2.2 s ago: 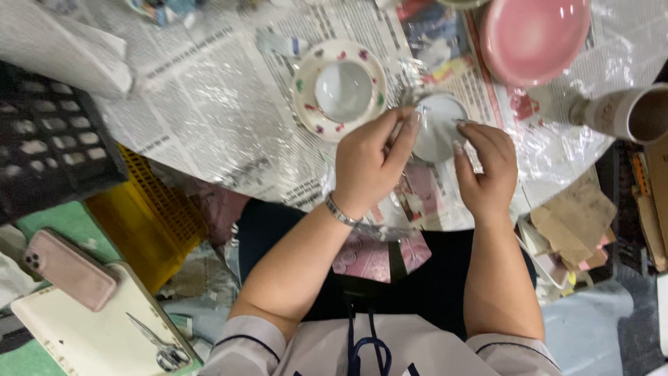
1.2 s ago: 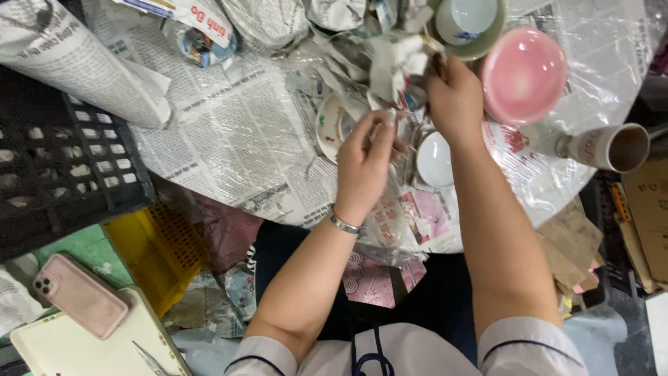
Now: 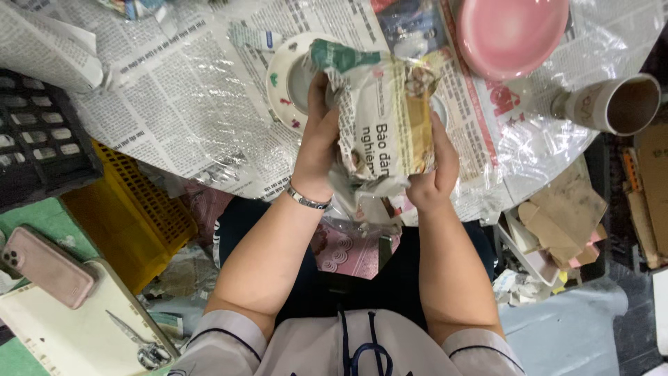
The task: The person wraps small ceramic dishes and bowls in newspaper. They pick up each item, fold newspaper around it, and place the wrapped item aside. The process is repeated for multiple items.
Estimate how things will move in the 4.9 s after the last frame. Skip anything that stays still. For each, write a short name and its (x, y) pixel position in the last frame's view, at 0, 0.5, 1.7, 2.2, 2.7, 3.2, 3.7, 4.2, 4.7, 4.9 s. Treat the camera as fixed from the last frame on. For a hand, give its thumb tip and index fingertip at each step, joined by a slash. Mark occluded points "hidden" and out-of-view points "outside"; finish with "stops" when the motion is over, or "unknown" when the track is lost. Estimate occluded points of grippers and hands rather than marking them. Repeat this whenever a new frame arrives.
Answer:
crumpled newspaper sheet: (381, 120) (439, 98) (427, 99) (426, 96) (459, 120) (443, 264) (421, 329) (414, 320) (430, 354) (423, 333)
clear glass cup: hidden (250, 76) (236, 90) (212, 94) stops
left hand: (342, 96)/(335, 60) (198, 60)/(218, 42) (207, 68)/(196, 61) (192, 83)/(157, 59) (288, 159)/(265, 139) (434, 324)/(473, 250) (445, 361)/(463, 321) (406, 360)/(449, 333) (404, 364)/(431, 334) (402, 330)/(435, 322)
right hand: (428, 151)/(431, 110) (476, 142)/(465, 115) (454, 134)/(476, 117) (459, 128)/(475, 110) (493, 122)/(483, 94) (421, 259)/(423, 234) (470, 370)/(491, 375) (481, 353)/(474, 339) outside (485, 370)/(469, 357)

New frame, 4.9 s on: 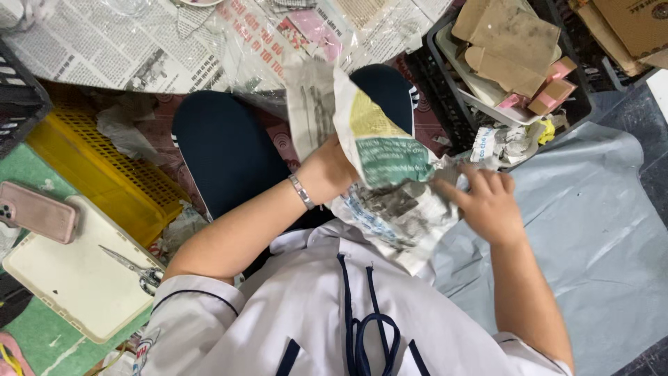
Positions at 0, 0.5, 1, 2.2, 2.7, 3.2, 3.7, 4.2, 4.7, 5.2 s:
crumpled newspaper sheet: (381, 172) (376, 173) (386, 152) (358, 194) (368, 198) (366, 157) (363, 179) (357, 237) (356, 228) (349, 202)
left hand: (359, 176)/(383, 147) (386, 216)/(405, 161) (373, 218)/(396, 190) (319, 228)/(336, 219) (307, 183)/(321, 191) (294, 167)/(316, 165) (299, 184)/(309, 165) (327, 252)/(349, 193) (397, 243)/(400, 212) (365, 205)/(362, 196)
right hand: (463, 196)/(438, 184) (429, 212)/(415, 193) (449, 194)/(435, 171) (408, 247)/(402, 225) (414, 230)/(420, 210) (431, 187)/(430, 175) (424, 207)/(429, 184) (429, 231)/(420, 196) (400, 230)/(433, 202) (408, 202)/(417, 181)

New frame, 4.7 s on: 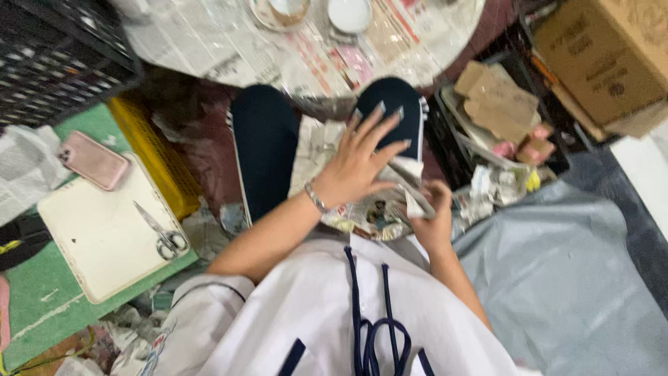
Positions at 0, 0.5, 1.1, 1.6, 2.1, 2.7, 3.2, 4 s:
crumpled newspaper sheet: (360, 188) (356, 173) (343, 22) (352, 20) (371, 126) (381, 177) (379, 158) (372, 149)
left hand: (395, 189)/(400, 148) (371, 159)/(369, 151) outside outside (364, 85)/(373, 58) (341, 162)/(315, 114) (317, 141)/(309, 116) (316, 170)/(300, 140)
right hand: (396, 210)/(425, 183) (404, 190)/(413, 172) (402, 29)/(428, 11) (416, 27)/(419, 22) (416, 162)/(417, 151) (428, 188)/(423, 197) (434, 184)/(427, 182) (431, 178)/(426, 179)

